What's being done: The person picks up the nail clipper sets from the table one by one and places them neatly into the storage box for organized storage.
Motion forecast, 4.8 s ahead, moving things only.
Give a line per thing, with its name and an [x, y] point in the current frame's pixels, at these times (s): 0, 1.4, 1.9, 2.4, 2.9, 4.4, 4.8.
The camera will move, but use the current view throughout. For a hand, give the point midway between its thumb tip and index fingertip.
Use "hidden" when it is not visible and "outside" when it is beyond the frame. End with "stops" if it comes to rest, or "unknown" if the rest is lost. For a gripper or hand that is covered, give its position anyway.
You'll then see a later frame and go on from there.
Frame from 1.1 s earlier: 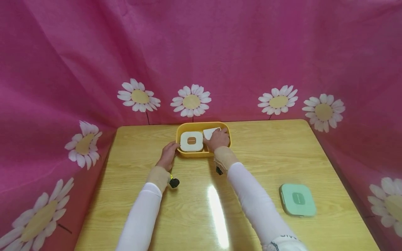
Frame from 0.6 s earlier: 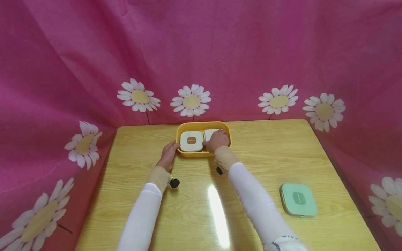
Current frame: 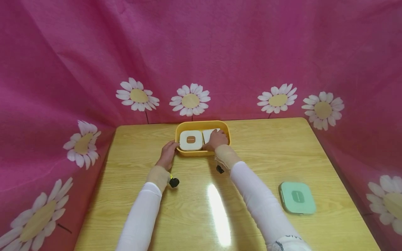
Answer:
right hand: [211, 138] [212, 141] [213, 138] [216, 132] [244, 138] [279, 178] [281, 185]

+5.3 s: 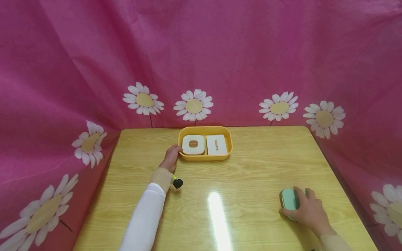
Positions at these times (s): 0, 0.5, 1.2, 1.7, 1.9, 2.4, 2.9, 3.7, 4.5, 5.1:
mint green nail clipper case: [297, 204] [296, 204] [292, 199] [287, 193] [284, 191] [278, 183] [270, 180] [250, 161] [237, 149] [227, 146]
right hand: [286, 195] [286, 194] [282, 190] [278, 186] [275, 184] [270, 177] [263, 175] [248, 158] [234, 148] [225, 142]

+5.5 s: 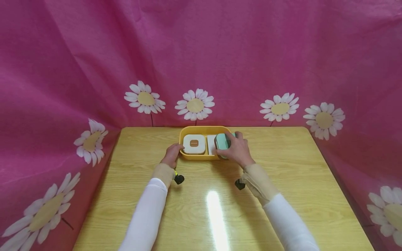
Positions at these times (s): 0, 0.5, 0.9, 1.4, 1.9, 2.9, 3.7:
mint green nail clipper case: [227, 144] [223, 142] [220, 141] [218, 140] [216, 141] stops
right hand: [222, 140] [218, 137] [215, 137] [213, 136] [212, 138] stops

